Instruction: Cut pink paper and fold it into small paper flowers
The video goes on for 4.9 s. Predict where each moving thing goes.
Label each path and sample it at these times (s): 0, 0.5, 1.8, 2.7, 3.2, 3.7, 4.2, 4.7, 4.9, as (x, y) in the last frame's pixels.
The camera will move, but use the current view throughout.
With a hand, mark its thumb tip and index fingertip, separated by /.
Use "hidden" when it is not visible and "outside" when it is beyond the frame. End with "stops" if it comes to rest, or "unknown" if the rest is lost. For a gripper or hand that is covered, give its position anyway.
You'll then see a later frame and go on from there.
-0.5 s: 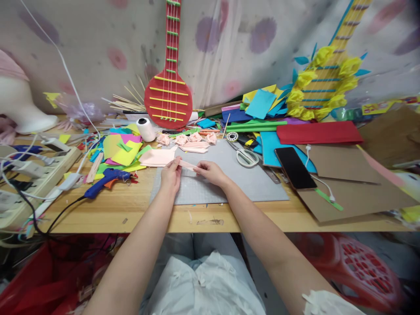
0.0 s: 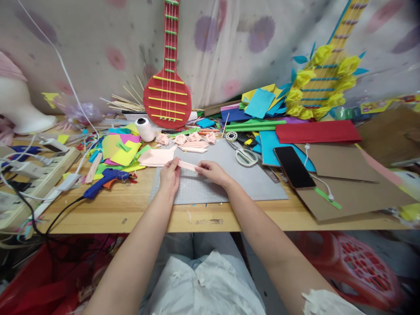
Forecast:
folded pink paper strip: (188, 165) (187, 166) (199, 169) (197, 169) (194, 167) (196, 161) (195, 150) stops
left hand: (179, 157)/(176, 161) (190, 162)/(189, 161) (198, 168)/(199, 170) (193, 168)/(196, 169) (183, 167)/(183, 169) (187, 159)/(181, 155) (189, 151)/(181, 146) (185, 152)/(177, 144) (179, 152)/(172, 143)
right hand: (195, 169)/(198, 173) (194, 168)/(196, 173) (199, 169)/(198, 171) (199, 167)/(199, 169) (206, 164)/(205, 167) (209, 161)/(209, 164) (216, 153)/(216, 154) (214, 156)/(214, 156) (214, 157)/(213, 157)

